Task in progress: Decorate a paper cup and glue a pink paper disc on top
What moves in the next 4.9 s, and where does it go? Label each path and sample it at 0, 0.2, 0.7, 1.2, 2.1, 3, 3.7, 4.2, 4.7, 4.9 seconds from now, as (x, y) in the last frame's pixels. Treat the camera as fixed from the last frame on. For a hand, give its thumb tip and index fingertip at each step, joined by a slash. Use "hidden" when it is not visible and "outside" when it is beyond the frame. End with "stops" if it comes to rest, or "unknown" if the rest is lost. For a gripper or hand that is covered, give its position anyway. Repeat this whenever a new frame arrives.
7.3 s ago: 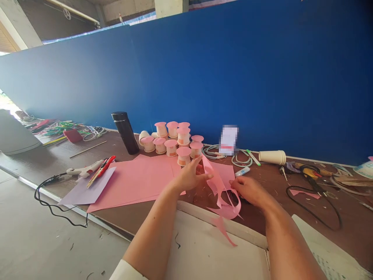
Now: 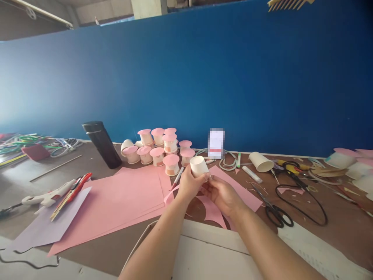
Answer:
pink paper sheet with round cutouts: (233, 193) (233, 193) (232, 198) (233, 195) (231, 206) stops
white paper cup: (199, 167) (198, 168) (201, 168) (205, 177) (200, 177) (201, 177) (203, 178) stops
white marker pen: (178, 176) (178, 176) (178, 176) (178, 176) (183, 172) (181, 173) (181, 174) (182, 174) (212, 172) (226, 180)
left hand: (207, 173)/(199, 167) (205, 174)/(196, 169) (206, 175)/(195, 168) (208, 186)/(201, 176) (182, 181)/(184, 179) (187, 190)/(189, 185) (175, 178)/(172, 177) (175, 182)/(175, 177) (204, 180)/(203, 180) (216, 187)/(215, 188)
right hand: (207, 177)/(205, 179) (209, 181)/(208, 184) (216, 187)/(211, 183) (211, 198)/(212, 207) (209, 179)/(212, 166) (197, 180)/(203, 164) (197, 180)/(207, 162) (221, 167)/(226, 160) (221, 173)/(217, 180) (221, 174)/(218, 185)

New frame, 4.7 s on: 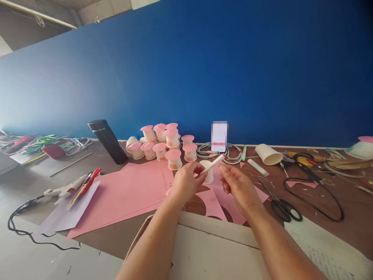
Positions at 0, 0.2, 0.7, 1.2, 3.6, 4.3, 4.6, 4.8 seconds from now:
white marker pen: (212, 165) (227, 172) (233, 169) (229, 172) hidden (222, 178) (216, 180) (214, 178)
left hand: (204, 173)/(203, 172) (216, 180)/(215, 180) (217, 180)/(217, 181) (217, 183)/(214, 191) (201, 172)/(208, 166) (194, 173)/(209, 166) stops

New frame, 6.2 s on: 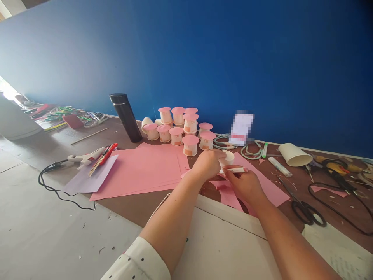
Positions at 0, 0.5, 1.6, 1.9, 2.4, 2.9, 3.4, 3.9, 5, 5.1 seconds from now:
white marker pen: (235, 170) (235, 170) (233, 171) (233, 171) (236, 172) (243, 171) (247, 170) (252, 169) (253, 161) (253, 161)
right hand: (226, 168)/(222, 173) (225, 168)/(222, 173) (224, 170)/(220, 172) (224, 170)/(221, 171) (229, 171)/(226, 177) (234, 171)/(233, 181) (238, 171)/(238, 180) (242, 169)/(242, 178) (242, 161)/(242, 170) (242, 161)/(242, 170)

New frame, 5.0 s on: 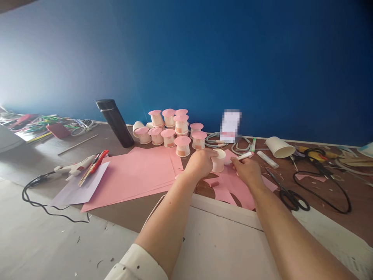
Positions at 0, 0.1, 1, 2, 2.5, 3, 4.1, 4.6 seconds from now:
white marker pen: (242, 156) (242, 157) (244, 157) (236, 149) (226, 145) (218, 143) (203, 146) (242, 130)
right hand: (232, 157)/(233, 166) (232, 157)/(233, 166) (229, 158)/(233, 160) (223, 151)/(225, 153) (211, 149)/(215, 146) (208, 150)/(217, 149) (200, 151)/(201, 152) (230, 135)/(229, 139)

